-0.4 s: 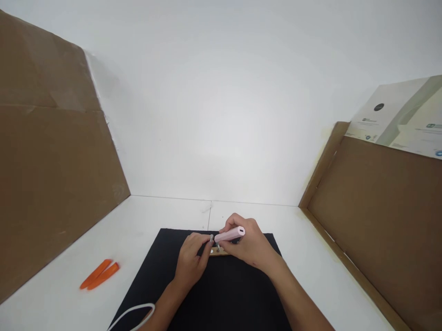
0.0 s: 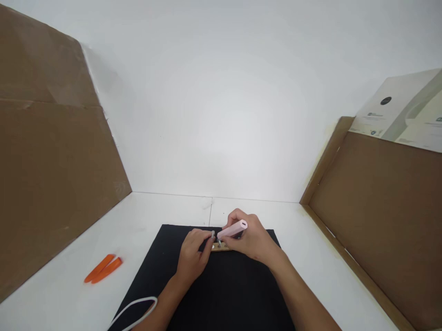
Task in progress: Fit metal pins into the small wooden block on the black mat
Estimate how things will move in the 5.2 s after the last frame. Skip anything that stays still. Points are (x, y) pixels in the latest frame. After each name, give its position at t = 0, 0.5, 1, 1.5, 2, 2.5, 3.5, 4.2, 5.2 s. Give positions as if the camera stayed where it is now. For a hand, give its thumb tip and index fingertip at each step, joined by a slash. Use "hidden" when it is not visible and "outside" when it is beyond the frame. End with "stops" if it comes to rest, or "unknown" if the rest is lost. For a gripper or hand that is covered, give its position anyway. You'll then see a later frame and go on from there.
pink pen-shaped lamp: (233, 230) (263, 243) hidden hidden hidden (267, 246) stops
thin metal rod: (256, 252) (256, 252) hidden hidden hidden (249, 246) (236, 246) (230, 250) (230, 258)
metal pin stand with nail tip: (213, 235) (212, 237) (214, 238) (215, 236) (214, 234) (215, 235) (220, 242) (222, 246) (223, 247)
left hand: (211, 238)/(215, 237) (212, 238)/(214, 239) (214, 239)/(215, 241) (214, 237)/(216, 240) (214, 235)/(216, 238) (215, 236)/(217, 238) (219, 245)/(222, 243) (221, 248)/(224, 247) (222, 250)/(225, 250)
right hand: (227, 236)/(230, 228) (268, 252)/(265, 244) (259, 258)/(253, 246) (262, 250)/(254, 240) (264, 254)/(255, 240) (253, 244)/(250, 247) (237, 250)/(237, 252) (234, 253)/(235, 252) (230, 263)/(233, 265)

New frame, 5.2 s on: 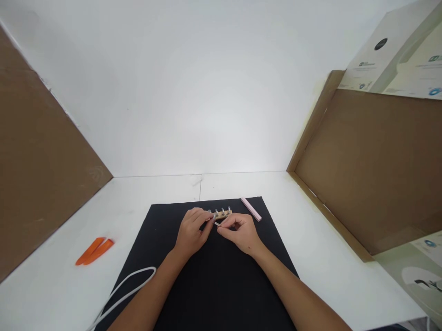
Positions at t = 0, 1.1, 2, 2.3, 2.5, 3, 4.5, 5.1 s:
thin metal rod: (218, 224) (219, 217) (219, 215) (219, 216) (217, 221) (219, 216) (217, 224) (219, 218)
right hand: (219, 229)/(222, 230) (223, 218)/(220, 229) (223, 217)/(217, 221) (222, 218)/(216, 220) (219, 223)/(216, 227) (221, 218)/(217, 219) (219, 228)/(218, 228) (221, 221)/(219, 221)

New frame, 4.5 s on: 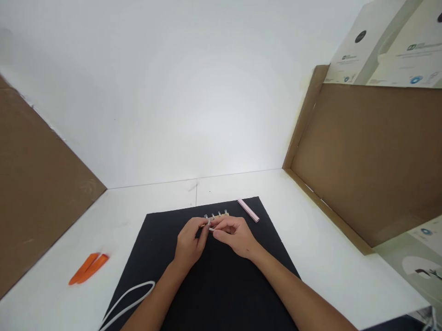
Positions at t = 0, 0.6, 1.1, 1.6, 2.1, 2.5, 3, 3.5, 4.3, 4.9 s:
thin metal rod: (212, 229) (214, 222) (212, 226) (215, 220) (212, 228) (214, 221) (212, 228) (213, 226) (212, 225) (214, 220)
right hand: (215, 233)/(214, 233) (216, 225)/(214, 225) (215, 230)/(213, 230) (218, 220)/(213, 224) (213, 233)/(214, 233) (216, 225)/(215, 226) (215, 233)/(215, 232) (215, 231)/(216, 231) (214, 230)/(217, 230) (216, 225)/(215, 227)

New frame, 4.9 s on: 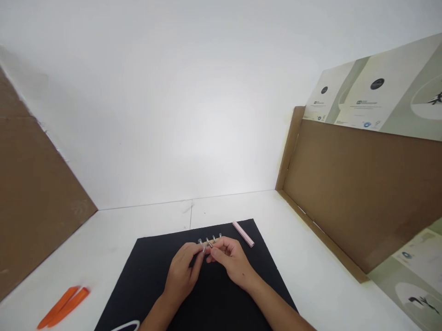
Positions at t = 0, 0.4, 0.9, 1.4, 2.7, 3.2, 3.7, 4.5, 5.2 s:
thin metal rod: (209, 246) (206, 256) (209, 248) (208, 254) (208, 256) (210, 247) stops
right hand: (211, 251)/(210, 254) (208, 261)/(211, 264) (210, 253)/(211, 256) (209, 258)/(211, 261) (209, 259)/(213, 262) (211, 248)/(213, 253) (209, 253)/(211, 257) stops

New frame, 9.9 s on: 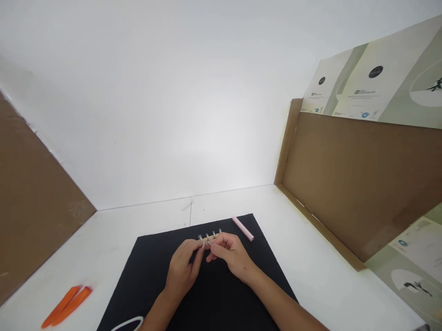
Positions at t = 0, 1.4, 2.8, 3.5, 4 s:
right hand: (210, 246)/(213, 251) (209, 248)/(211, 251) (208, 255)/(211, 256) (207, 255)/(211, 257) (210, 246)/(212, 250)

